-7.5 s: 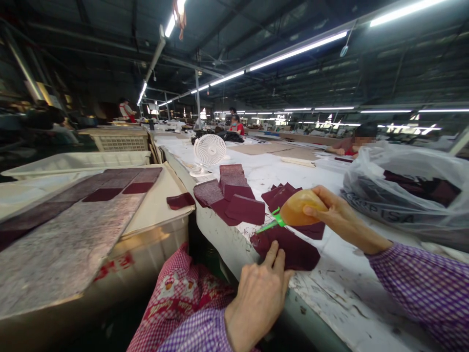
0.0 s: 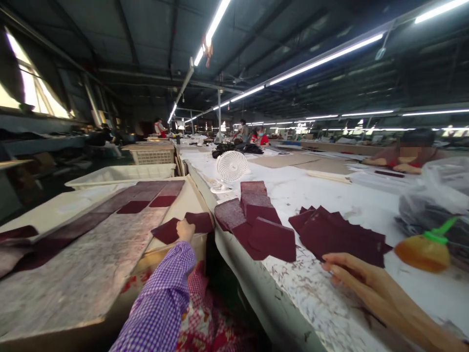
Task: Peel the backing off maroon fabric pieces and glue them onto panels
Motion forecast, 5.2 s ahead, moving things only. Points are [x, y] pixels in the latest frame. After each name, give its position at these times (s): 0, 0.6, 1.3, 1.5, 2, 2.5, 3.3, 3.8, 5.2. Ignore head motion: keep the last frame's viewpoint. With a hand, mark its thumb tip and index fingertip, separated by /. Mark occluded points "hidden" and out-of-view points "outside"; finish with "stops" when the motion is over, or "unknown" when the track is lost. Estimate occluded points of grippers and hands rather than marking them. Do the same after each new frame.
maroon fabric piece: [273, 240] [272, 237] [286, 289] [300, 310] [312, 316] [319, 307] [317, 306] stops
right hand: [329, 269]/[323, 263] [287, 259]/[280, 260] [325, 300]/[325, 312] [343, 338]/outside [324, 273]/[309, 254] [328, 258]/[317, 258] [323, 263]/[324, 267] [323, 265]/[320, 265] [323, 276]/[296, 267]

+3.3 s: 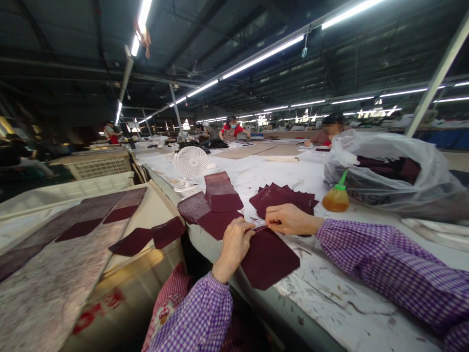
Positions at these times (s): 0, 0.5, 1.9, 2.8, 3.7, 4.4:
left hand: [252, 231]/[258, 229] [254, 230]/[259, 237] [240, 237]/[244, 240] [223, 240]/[228, 244] [221, 245]/[225, 247] [221, 239]/[223, 232]
right hand: [271, 225]/[272, 228] [271, 227]/[270, 228] [270, 234]/[252, 234] [263, 233]/[239, 239] [259, 234]/[233, 240] [261, 226]/[260, 222]

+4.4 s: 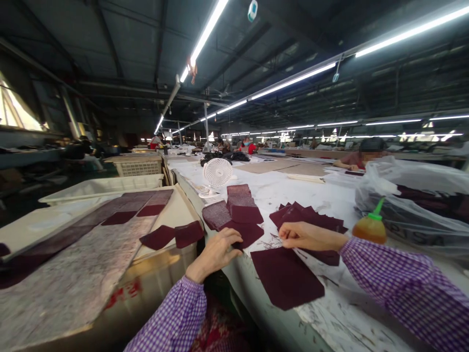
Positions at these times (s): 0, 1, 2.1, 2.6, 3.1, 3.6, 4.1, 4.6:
maroon fabric piece: [287, 277] [300, 233] [315, 220] stops
maroon fabric piece: [247, 214] [247, 214] [245, 205] [243, 206] [212, 193] [264, 244] [280, 285] [297, 279]
left hand: [242, 249]/[245, 242] [236, 213]/[238, 214] [240, 205]/[237, 208] [236, 202]/[233, 201] [195, 192]/[197, 196] [270, 263]/[275, 265] [275, 263]/[276, 268] [280, 246]/[284, 248]
right hand: [284, 243]/[283, 239] [281, 215]/[274, 208] [249, 209]/[250, 210] [248, 200]/[250, 202] [250, 211]/[249, 213] [267, 226]/[261, 231] [276, 257]/[270, 242] [302, 249]/[294, 239]

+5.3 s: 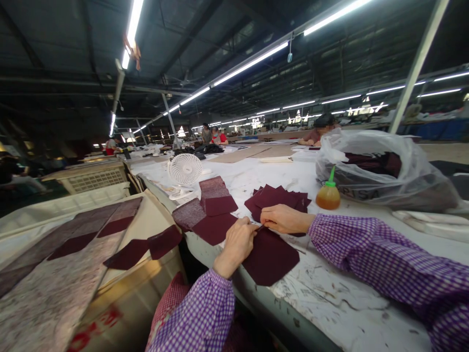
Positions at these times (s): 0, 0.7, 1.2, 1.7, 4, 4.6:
maroon fabric piece: [269, 257] [269, 259] [264, 260] [262, 262] [279, 203] [279, 203]
maroon fabric piece: [221, 205] [221, 205] [221, 205] [221, 205] [171, 214] [263, 257]
left hand: [254, 233]/[260, 233] [250, 234]/[259, 237] [236, 241]/[241, 247] [231, 245]/[234, 252] [167, 208]/[168, 207] [249, 251]/[252, 253]
right hand: [265, 224]/[264, 226] [267, 229]/[257, 232] [265, 236]/[250, 239] [260, 238]/[237, 244] [215, 202]/[219, 203] [256, 239]/[245, 220]

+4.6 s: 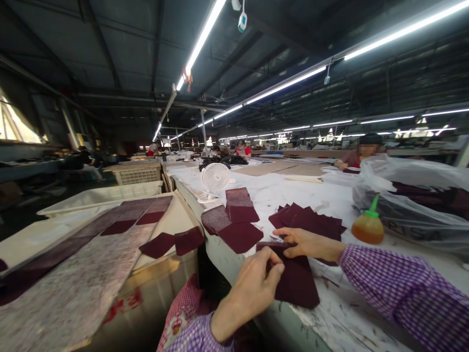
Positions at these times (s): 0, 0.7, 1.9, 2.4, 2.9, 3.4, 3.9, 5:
maroon fabric piece: [292, 277] [306, 287] [298, 281] [300, 282] [297, 281] [296, 282] [297, 282] [299, 235]
left hand: [278, 266]/[281, 269] [279, 247]/[278, 251] [280, 251]/[287, 251] [279, 250]/[285, 257] [274, 252]/[281, 256] [266, 253]/[270, 260] [261, 255]/[263, 262] [242, 225]/[244, 227]
right hand: [284, 256]/[272, 235] [295, 259]/[278, 246] [300, 247]/[298, 249] [306, 251]/[297, 251] [300, 254]/[288, 257] [295, 258]/[275, 254] [292, 257]/[269, 255] [274, 216]/[270, 216]

